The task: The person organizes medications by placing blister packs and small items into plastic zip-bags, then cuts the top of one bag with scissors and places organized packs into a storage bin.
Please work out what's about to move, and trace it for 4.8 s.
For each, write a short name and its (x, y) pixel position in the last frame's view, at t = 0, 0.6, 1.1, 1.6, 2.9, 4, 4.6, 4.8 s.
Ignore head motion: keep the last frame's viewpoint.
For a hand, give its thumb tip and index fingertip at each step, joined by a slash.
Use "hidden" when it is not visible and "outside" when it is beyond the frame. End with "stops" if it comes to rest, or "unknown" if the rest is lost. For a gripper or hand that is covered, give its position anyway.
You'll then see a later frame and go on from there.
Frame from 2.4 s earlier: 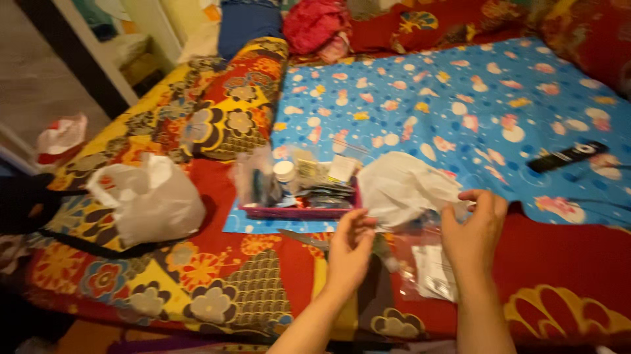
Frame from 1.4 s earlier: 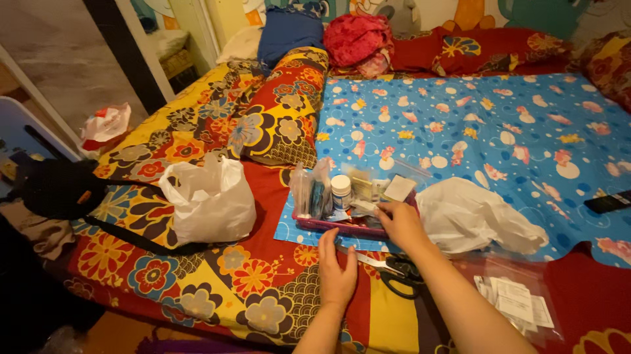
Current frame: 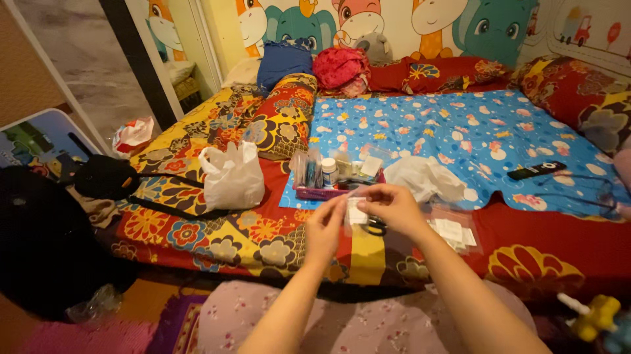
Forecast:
black-handled scissors: (372, 225) (372, 225) (372, 225) (358, 227) (358, 231) (335, 231) stops
small clear zip bag with white label: (357, 209) (332, 225) (324, 227) (325, 221) (327, 217) (297, 201) stops
left hand: (343, 205)/(346, 196) (308, 218)/(300, 209) (317, 226)/(315, 214) (320, 226)/(315, 210) (324, 224)/(320, 206) (292, 207)/(281, 200) (289, 206)/(279, 199) (290, 207)/(283, 203)
right hand: (362, 206)/(360, 196) (343, 214)/(345, 202) (349, 226)/(348, 223) (362, 233)/(365, 222) (360, 233)/(367, 224) (336, 235)/(337, 237) stops

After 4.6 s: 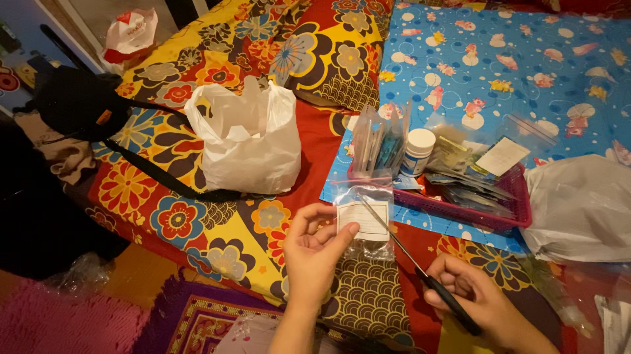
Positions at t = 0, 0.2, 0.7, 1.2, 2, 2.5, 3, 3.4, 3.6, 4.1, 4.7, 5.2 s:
small clear zip bag with white label: (363, 220) (365, 222) (373, 230) (387, 246) (393, 255) (388, 260) (361, 224) (359, 223) (359, 224) (360, 223) (359, 223) (371, 230)
left hand: (351, 230)/(334, 211) (353, 230)/(339, 217) (361, 241)/(349, 218) (373, 253)/(364, 228) (377, 266)/(371, 234) (380, 275)/(379, 230) (352, 237)/(331, 221) (352, 234)/(328, 215) (352, 234)/(330, 220) (354, 234)/(345, 228) (354, 236)/(340, 216) (364, 245)/(352, 223)
right hand: (428, 297)/(432, 290) (428, 298)/(432, 292) (428, 298)/(431, 292) (426, 294)/(425, 288) (426, 292)/(429, 282) (425, 290)/(425, 286) (444, 295)/(428, 292) (442, 309)/(429, 299) (440, 311)/(429, 301) (429, 307)/(431, 300) stops

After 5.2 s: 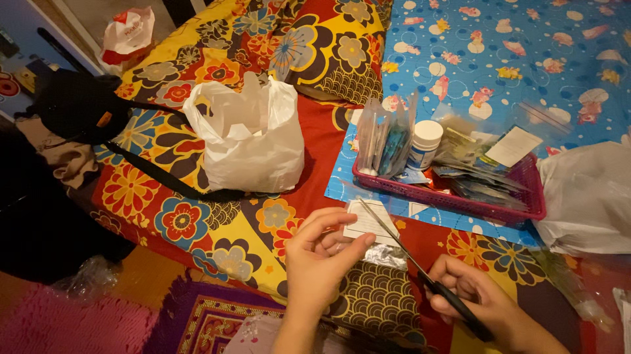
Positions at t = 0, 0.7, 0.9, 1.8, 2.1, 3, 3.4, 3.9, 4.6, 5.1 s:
small clear zip bag with white label: (375, 227) (383, 234) (388, 241) (359, 218) (346, 210) (364, 216) (343, 211) (367, 217) (370, 223) (368, 245)
left hand: (368, 243)/(354, 220) (378, 251)/(365, 224) (385, 256)/(374, 229) (355, 233)/(347, 210) (342, 223)/(331, 205) (385, 255)/(357, 218) (373, 247)/(339, 210) (365, 226)/(349, 209) (362, 228)/(358, 219) (364, 241)/(362, 232)
right hand: (435, 302)/(434, 292) (429, 298)/(432, 292) (425, 295)/(425, 290) (437, 294)/(425, 291) (426, 311)/(419, 300) (429, 304)/(419, 297) (439, 305)/(428, 291) (434, 289)/(426, 287) (416, 294)/(420, 290) (414, 291)/(422, 289)

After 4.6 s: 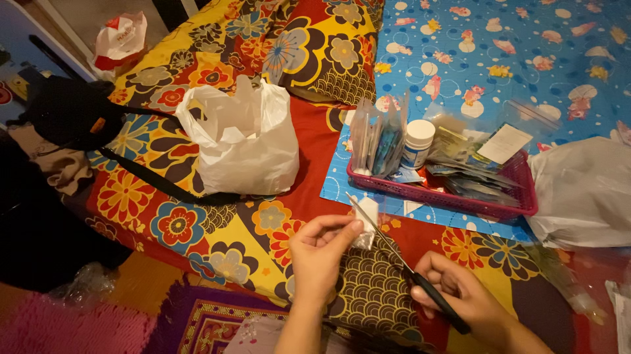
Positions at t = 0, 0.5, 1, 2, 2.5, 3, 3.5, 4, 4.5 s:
black-handled scissors: (407, 267) (406, 264) (440, 237) (447, 237) (435, 226) (489, 220) (586, 203) (604, 205) (608, 202)
small clear zip bag with white label: (364, 222) (363, 244) (368, 200) (328, 160) hidden hidden hidden hidden hidden
zip bag of silver blister packs with handwriting: hidden hidden hidden hidden hidden hidden (482, 174) (503, 176) (511, 164)
left hand: (356, 227)/(352, 218) (358, 241)/(357, 231) (392, 212)/(355, 186) (318, 160)/(322, 150) (249, 139)/(248, 135) (412, 132)/(427, 99) (460, 173)/(461, 172) (478, 165)/(474, 156) (487, 159)/(495, 139)
right hand: (412, 291)/(416, 288) (409, 288)/(418, 286) (442, 261)/(445, 257) (439, 248)/(443, 249) (433, 244)/(435, 246) (476, 239)/(474, 241) (557, 218)/(550, 225) (573, 218)/(558, 226) (575, 216)/(561, 225)

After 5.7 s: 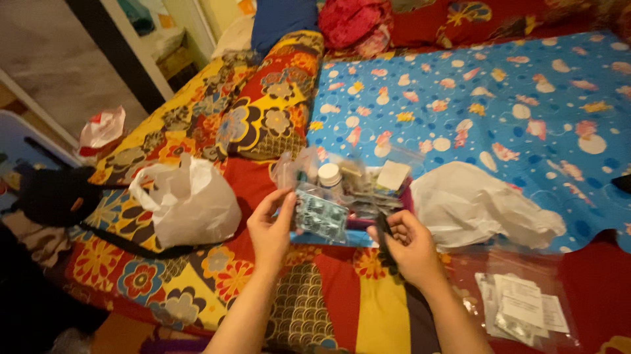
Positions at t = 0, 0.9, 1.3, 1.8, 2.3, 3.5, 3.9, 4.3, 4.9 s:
black-handled scissors: (382, 232) (312, 249) (280, 237) stops
zip bag of silver blister packs with handwriting: (320, 213) (303, 256) (314, 258) (318, 263) (318, 266) (319, 262) (320, 262) (321, 263) (319, 272)
left hand: (292, 199)/(292, 191) (280, 249)/(277, 237) (292, 250)/(291, 240) (296, 257)/(295, 248) (299, 258)/(296, 252) (299, 256)/(297, 248) (298, 256)/(296, 248) (298, 256)/(296, 248) (301, 257)/(302, 248)
right hand: (376, 231)/(383, 228) (353, 258)/(352, 243) (331, 266)/(332, 256) (332, 263)/(333, 258) (333, 259)/(334, 253) (338, 252)/(337, 244) stops

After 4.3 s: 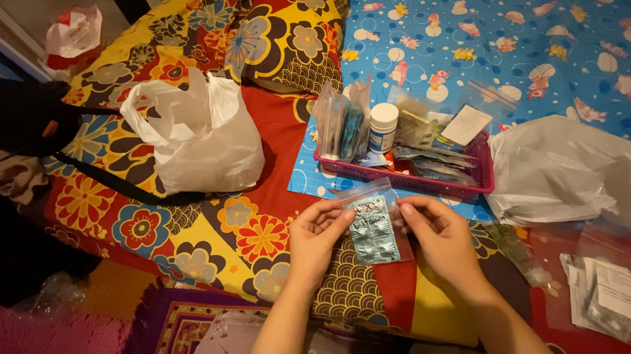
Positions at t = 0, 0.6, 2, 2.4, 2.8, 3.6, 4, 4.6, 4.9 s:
zip bag of silver blister packs with handwriting: (376, 225) (372, 236) (381, 226) (386, 226) (389, 228) (386, 229) stops
left hand: (349, 215)/(344, 205) (352, 217)/(351, 204) (357, 222)/(384, 218) (367, 234)/(386, 222) (375, 245)/(383, 223) (370, 243)/(378, 225) (367, 242)/(376, 225) stops
right hand: (407, 210)/(398, 204) (404, 213)/(396, 200) (410, 214)/(415, 190) (417, 212)/(425, 185) (421, 214)/(430, 184) (417, 220)/(417, 190) (415, 222)/(414, 193) stops

